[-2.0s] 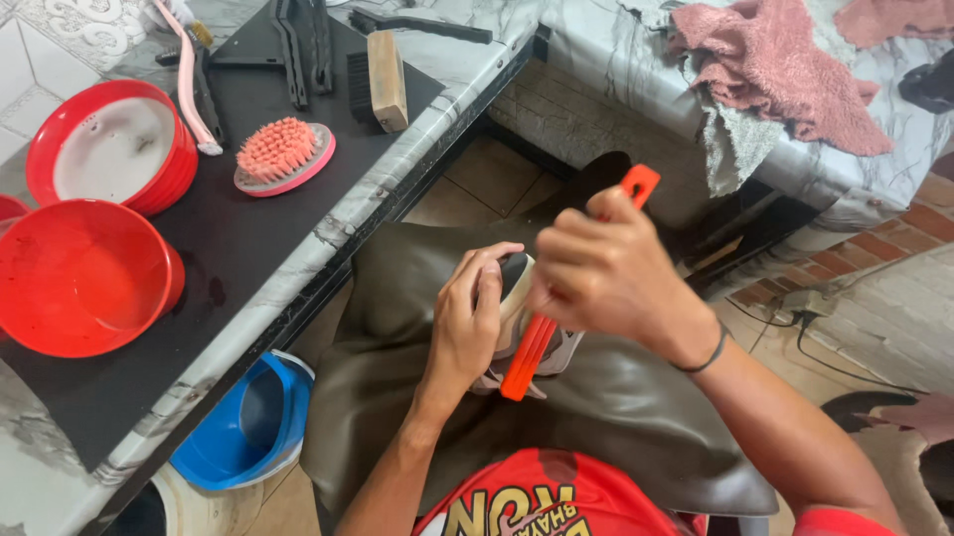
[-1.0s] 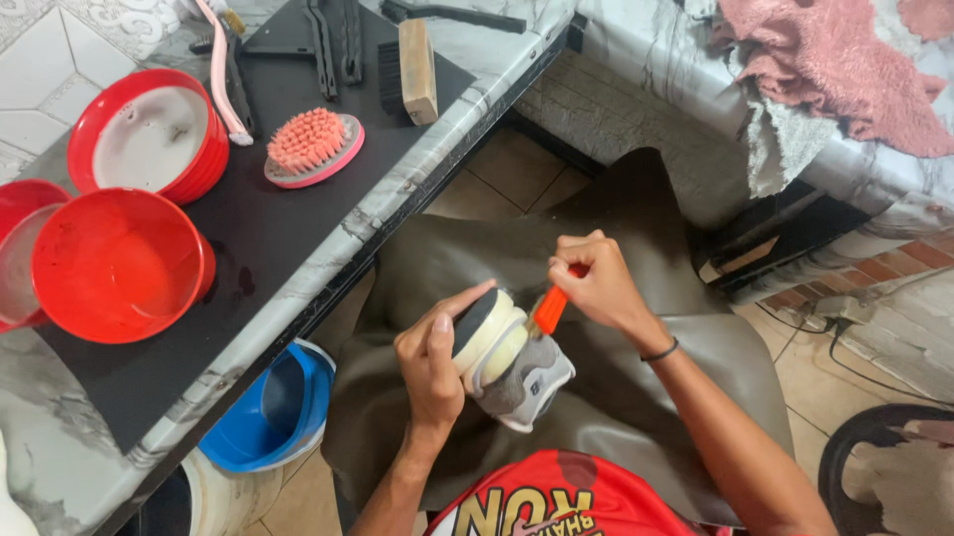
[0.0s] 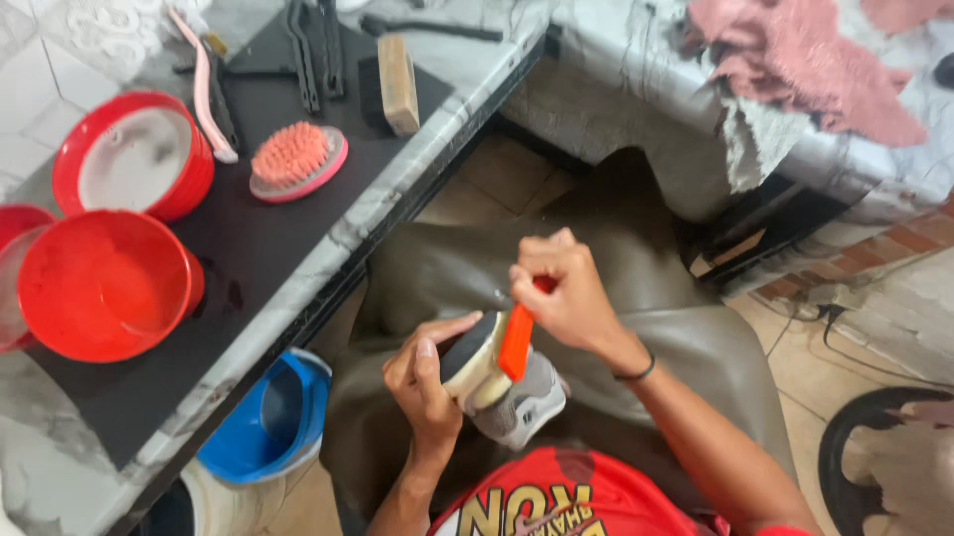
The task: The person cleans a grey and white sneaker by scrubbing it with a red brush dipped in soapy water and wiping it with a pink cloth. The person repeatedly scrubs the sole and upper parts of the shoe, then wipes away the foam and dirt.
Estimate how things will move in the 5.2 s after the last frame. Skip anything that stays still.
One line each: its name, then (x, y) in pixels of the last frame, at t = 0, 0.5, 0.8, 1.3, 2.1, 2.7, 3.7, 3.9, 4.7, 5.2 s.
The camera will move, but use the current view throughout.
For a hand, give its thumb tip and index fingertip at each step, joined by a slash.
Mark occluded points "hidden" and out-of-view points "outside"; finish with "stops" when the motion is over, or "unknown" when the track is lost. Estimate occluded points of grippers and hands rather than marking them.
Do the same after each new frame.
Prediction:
grey and white sneaker: (504, 383) (481, 399) (478, 404) (469, 402) (477, 413) (468, 410) (467, 416) (467, 419) (466, 451) (465, 452)
red long-handled brush: (523, 323) (511, 327) (509, 336) (498, 326) (493, 337) (499, 341) (506, 356) (501, 343) (498, 382) (490, 369)
left hand: (426, 363)/(473, 342) (399, 365)/(450, 342) (395, 376)/(448, 350) (392, 385)/(443, 360) (388, 378)/(444, 358) (420, 400)/(458, 355) (430, 415)/(466, 371) (421, 424)/(457, 377) (422, 466)/(452, 405) (418, 470)/(448, 408)
right hand: (519, 286)/(553, 307) (518, 292)/(542, 312) (509, 304)/(539, 324) (500, 310)/(527, 322) (499, 283)/(532, 305) (499, 323)/(523, 336) (487, 329)/(521, 340) (497, 334)/(523, 344) (485, 353)/(518, 361) (498, 354)/(523, 359)

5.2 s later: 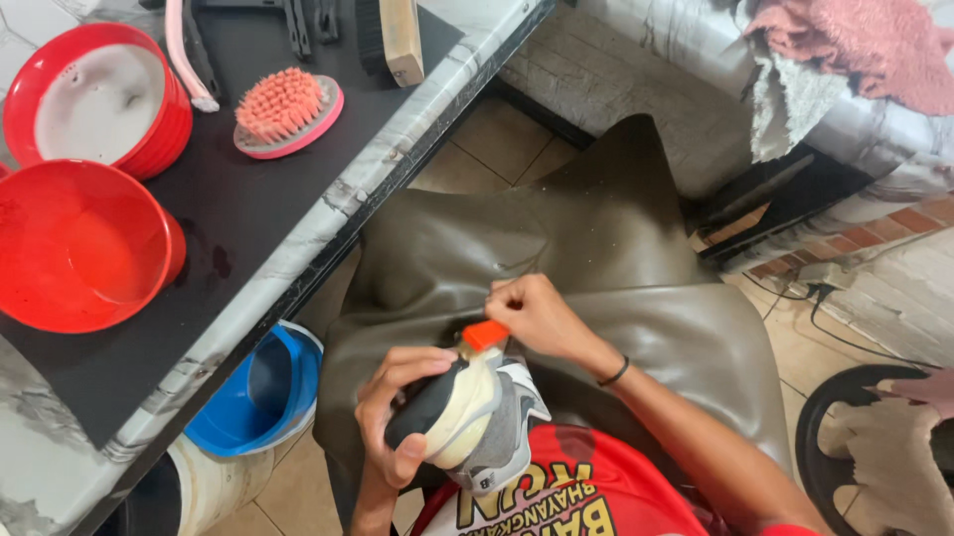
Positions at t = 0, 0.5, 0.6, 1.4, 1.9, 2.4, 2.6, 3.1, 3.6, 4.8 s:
grey and white sneaker: (471, 417) (469, 405) (468, 413) (470, 408) (464, 403) (468, 407) (475, 407) (465, 402) (461, 407) (467, 395)
red long-handled brush: (490, 331) (513, 315) (515, 323) (509, 333) (501, 333) (501, 333) (509, 313) (500, 312) (494, 318) (487, 334)
left hand: (423, 436)/(452, 372) (407, 436)/(438, 374) (408, 441)/(437, 377) (406, 438)/(438, 376) (402, 426)/(434, 366) (413, 436)/(442, 374) (416, 443)/(444, 376) (406, 450)/(430, 381) (397, 440)/(427, 373) (416, 396)/(442, 342)
right hand: (498, 315)/(524, 321) (515, 300)/(543, 312) (522, 299)/(549, 310) (511, 304)/(539, 311) (506, 301)/(536, 312) (504, 306)/(535, 313) (517, 296)/(544, 304) (507, 299)/(532, 304) (512, 298)/(536, 303) (485, 283)/(518, 304)

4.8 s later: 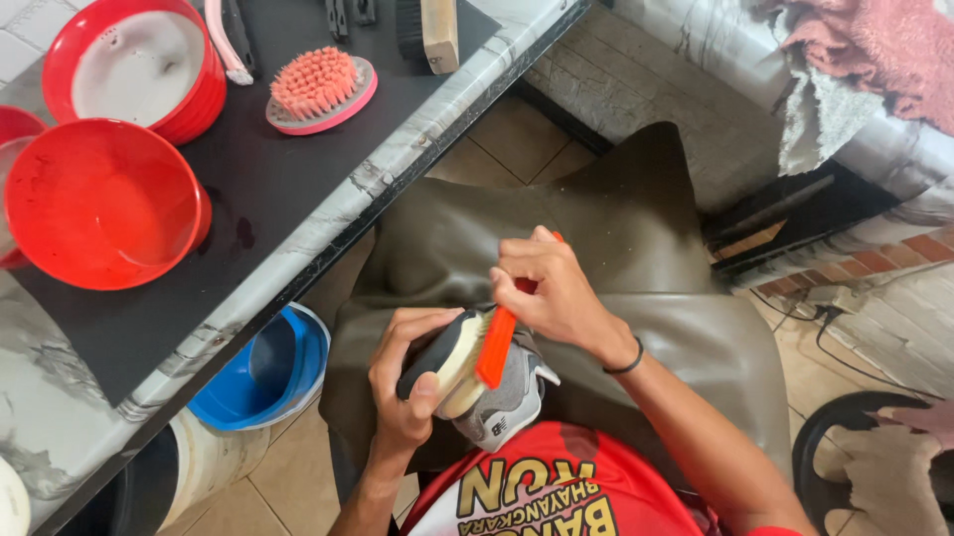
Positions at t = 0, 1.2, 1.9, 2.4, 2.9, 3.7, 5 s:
grey and white sneaker: (480, 384) (489, 346) (479, 343) (487, 321) (516, 321) (522, 303) (516, 296)
red long-handled brush: (504, 325) outside outside outside stops
pink cloth: (872, 45) (872, 45) (872, 45) outside (578, 241) (575, 247) (705, 355)
left hand: (431, 381)/(456, 331) (443, 332)/(467, 293) (432, 331)/(460, 294) (436, 297)/(464, 258) (435, 249)/(508, 239) (488, 252)/(521, 230) (483, 236)/(528, 222)
right hand: (499, 277)/(531, 300) (630, 6)/outside outside outside (616, 257)/(578, 242) (561, 278)/(536, 300) (752, 269)/(722, 260)

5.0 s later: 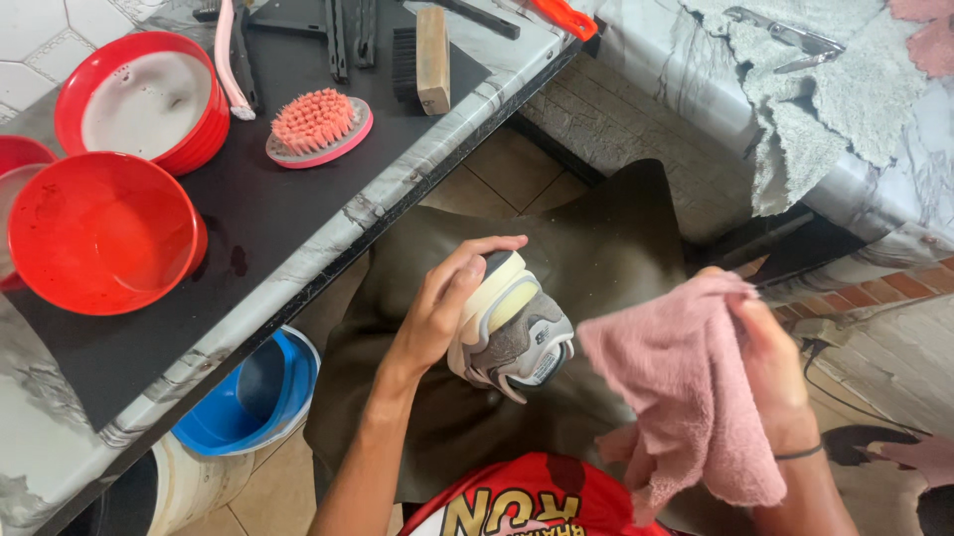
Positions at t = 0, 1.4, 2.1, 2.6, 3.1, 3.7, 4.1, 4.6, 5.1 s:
grey and white sneaker: (507, 328) (527, 313) (520, 369) (468, 372) (471, 375) (459, 384) (455, 419) (472, 347) (552, 321)
pink cloth: (689, 390) (566, 296) (570, 338) (517, 312) (501, 318) (523, 329) (581, 350) (646, 415) (678, 301)
left hand: (476, 269)/(520, 256) (500, 284)/(526, 254) (488, 353)/(513, 300) (408, 301)/(454, 292) (427, 320)/(461, 321) (397, 344)/(429, 333) (431, 435)/(436, 381) (380, 425)/(394, 343) (503, 465)/(494, 393)
right hand: (735, 308)/(706, 298) (536, 378)/(545, 337) (555, 305)/(547, 329) (534, 367)/(504, 376) (535, 370)/(524, 369) (544, 375)/(543, 344) (609, 318)/(586, 325) (643, 397)/(636, 420) (640, 361)/(645, 376)

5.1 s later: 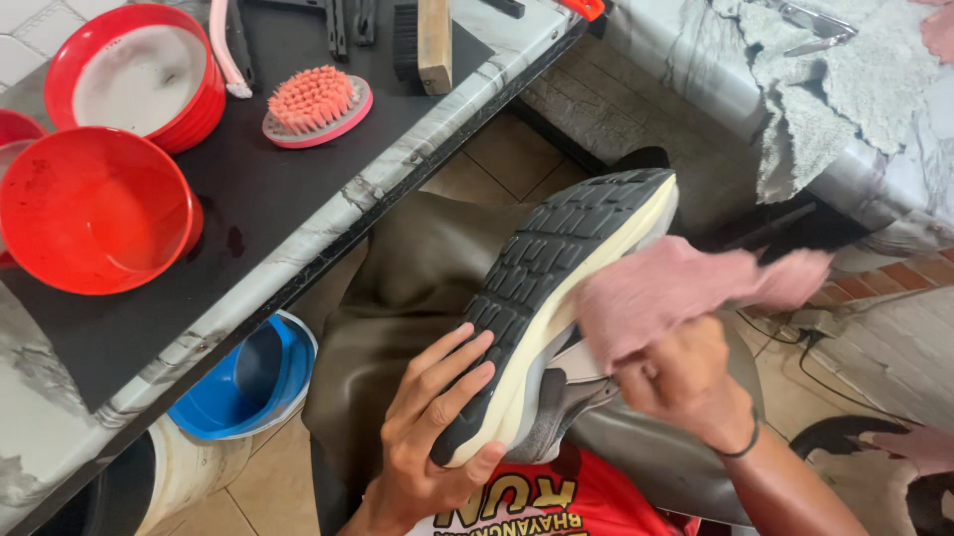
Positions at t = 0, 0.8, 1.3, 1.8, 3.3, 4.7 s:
grey and white sneaker: (552, 305) (551, 370) (534, 300) (526, 334) (469, 340) (479, 333)
red long-handled brush: (584, 6) (584, 6) (584, 6) (584, 6) outside outside
pink cloth: (678, 290) (613, 323) (639, 383) (630, 339) stops
left hand: (498, 447)/(492, 376) (540, 404)/(542, 358) (468, 391)/(462, 334) (424, 311)/(464, 265) (441, 227)/(474, 256) (439, 228)/(466, 246)
right hand: (639, 348)/(643, 363) (606, 367)/(602, 370) (644, 385)/(633, 365) (546, 394)/(543, 332) outside (178, 19)/(165, 2)

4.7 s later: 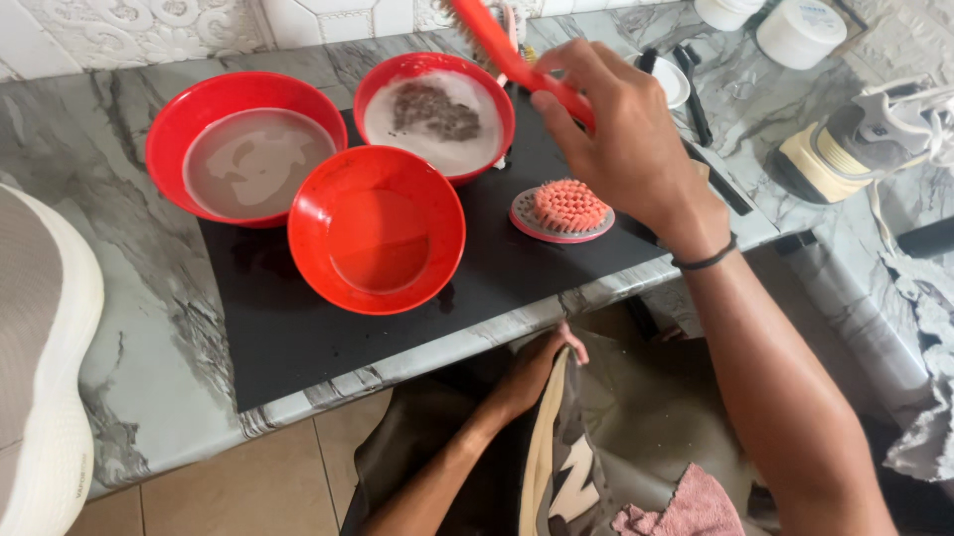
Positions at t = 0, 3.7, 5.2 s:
grey and white sneaker: (566, 462) (536, 503) (552, 428)
red long-handled brush: (514, 63) (476, 127) (269, 99)
left hand: (566, 342)/(581, 368) (473, 469)/(506, 453) (541, 350)/(568, 358)
right hand: (537, 119)/(532, 102) (511, 138)/(507, 125) (332, 116)/(334, 114)

